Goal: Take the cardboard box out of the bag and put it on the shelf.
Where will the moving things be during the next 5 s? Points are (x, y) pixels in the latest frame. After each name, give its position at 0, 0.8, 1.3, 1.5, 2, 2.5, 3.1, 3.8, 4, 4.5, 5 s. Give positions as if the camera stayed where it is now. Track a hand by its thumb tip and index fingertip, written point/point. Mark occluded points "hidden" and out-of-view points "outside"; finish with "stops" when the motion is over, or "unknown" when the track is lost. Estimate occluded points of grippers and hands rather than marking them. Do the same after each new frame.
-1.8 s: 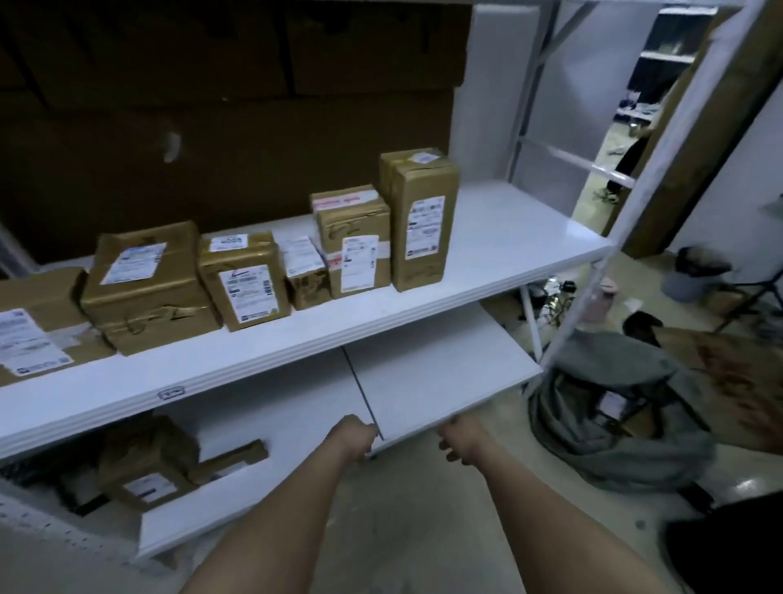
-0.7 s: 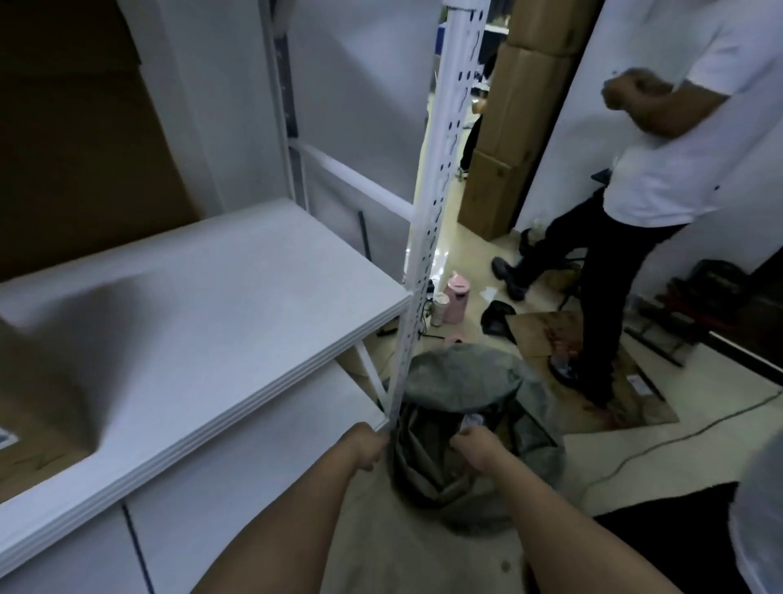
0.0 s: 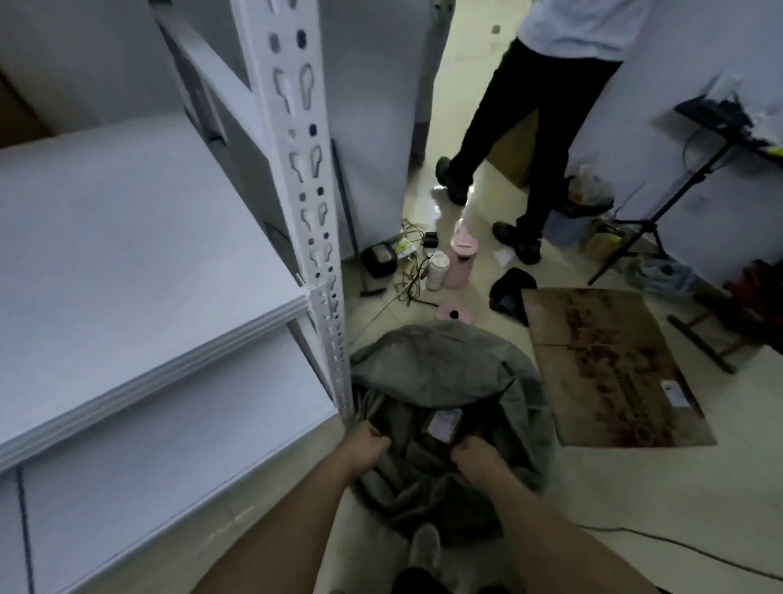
tall cardboard box with blue-marked label: (476, 438) (476, 438) (477, 433) (478, 430) (467, 443) (442, 436) (426, 395) (449, 371) (457, 368) (419, 384) (237, 499)
left hand: (387, 442)/(380, 445) (411, 439)/(408, 429) (406, 444)/(403, 434) (404, 445)/(400, 436) (419, 435)/(415, 429) (397, 410)/(392, 417) (394, 413)/(397, 411) (433, 373)/(430, 378) (449, 365)/(446, 367) (398, 402)/(393, 391) (121, 560)/(202, 526)
right hand: (454, 450)/(457, 455) (450, 441)/(479, 442) (456, 436)/(481, 438) (453, 437)/(481, 436) (468, 421)/(468, 436) (459, 422)/(462, 434) (480, 398)/(454, 401) (451, 366)/(450, 361) (463, 356)/(454, 358) (422, 371)/(419, 368) (205, 552)/(227, 503)

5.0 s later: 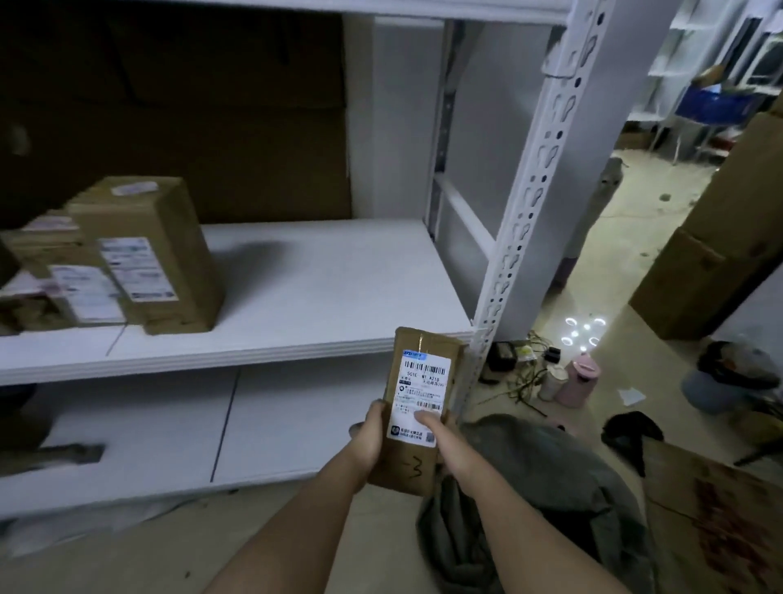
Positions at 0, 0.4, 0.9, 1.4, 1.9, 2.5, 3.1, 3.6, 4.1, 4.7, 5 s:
tall cardboard box with blue-marked label: (416, 410) (248, 425) outside outside (28, 464) (83, 465) (88, 453) (91, 444) stops
left hand: (380, 396)/(391, 420) (202, 424)/(240, 435) outside outside (10, 488)/(16, 469) (78, 494)/(81, 470) (77, 489)/(76, 474) (76, 487)/(77, 473) (79, 484)/(78, 470) (83, 488)/(77, 477) (59, 509)/(61, 515)
right hand: (413, 410)/(415, 406) (248, 440)/(266, 416) outside outside/(0, 466) (16, 503)/(54, 464) (78, 494)/(104, 463) (84, 477)/(110, 456) (87, 467)/(113, 447) (89, 467)/(114, 446) (97, 478)/(125, 454) (79, 492)/(90, 486)

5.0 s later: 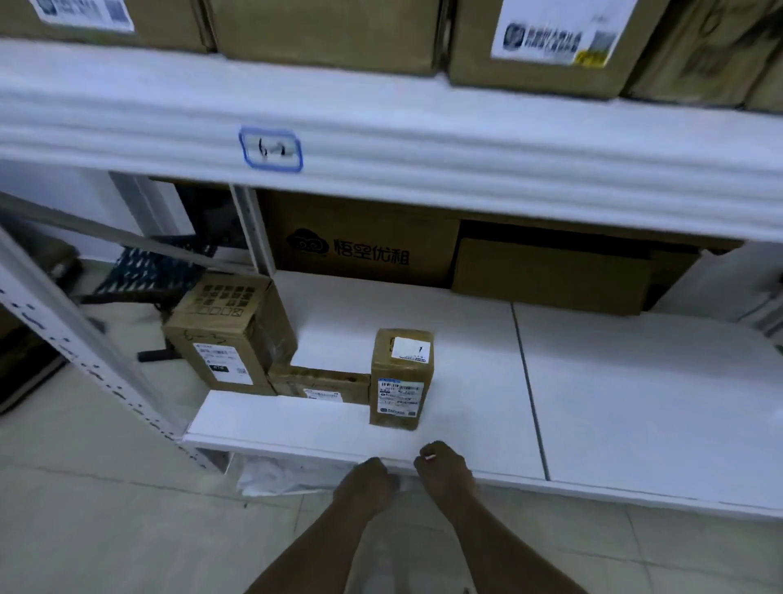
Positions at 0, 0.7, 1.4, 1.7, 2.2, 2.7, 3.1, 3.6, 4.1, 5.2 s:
left hand: (388, 475)/(379, 482) (668, 428)/(600, 458) unknown
right hand: (417, 455)/(420, 447) outside/(776, 501) unknown

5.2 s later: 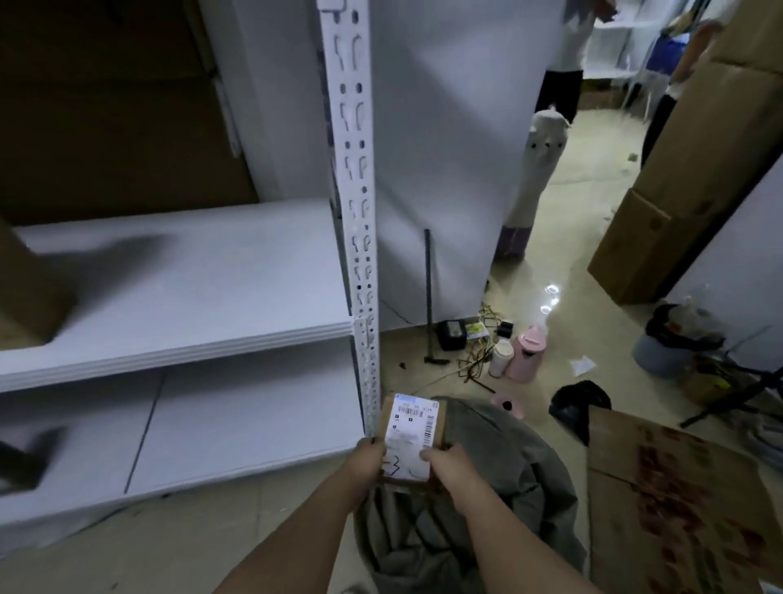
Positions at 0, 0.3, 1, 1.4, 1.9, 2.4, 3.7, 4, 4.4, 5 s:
small dented cardboard box with white label: (410, 441) (354, 441) (45, 546) outside outside outside (62, 479) (67, 467) (73, 454) (74, 449)
left hand: (386, 440)/(398, 449) (319, 454)/(336, 467) outside outside outside outside (16, 524)/(21, 499) (28, 510)/(29, 493) (35, 504)/(35, 485) (28, 503)/(27, 486)
right hand: (424, 461)/(426, 455) (374, 446)/(371, 443) (67, 538)/(98, 531) outside outside outside (36, 500)/(58, 480) (44, 489)/(62, 471) (48, 477)/(68, 457) (48, 470)/(67, 451)

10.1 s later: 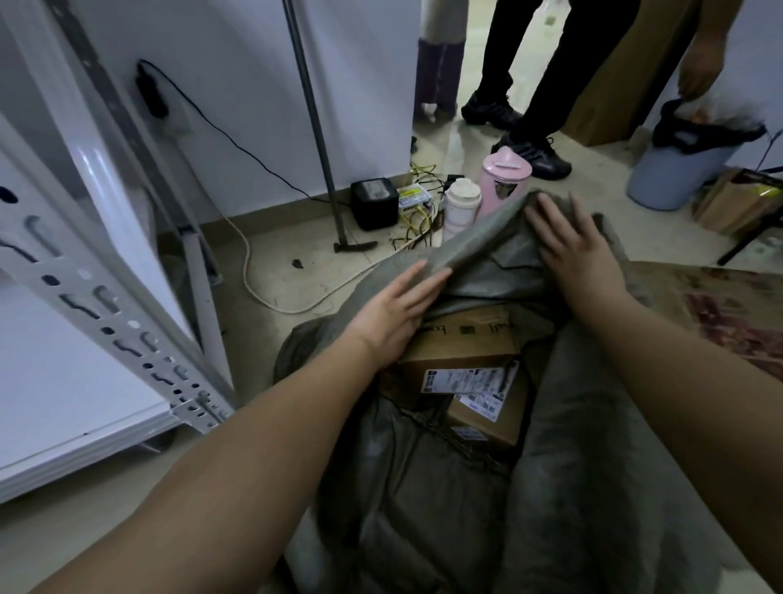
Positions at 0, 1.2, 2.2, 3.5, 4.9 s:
cardboard box with 4012 sticker: (459, 352) (433, 356) (397, 448) (424, 416) (332, 402)
gray-green woven bag: (495, 416) (470, 460) stops
left hand: (408, 333)/(426, 301) (403, 341)/(412, 313) (331, 403)/(373, 416) (351, 419)/(388, 424) (245, 265)/(303, 358)
right hand: (546, 270)/(524, 226) (456, 391)/(447, 304) (454, 406)/(413, 440) (466, 404)/(464, 376) (434, 286)/(365, 379)

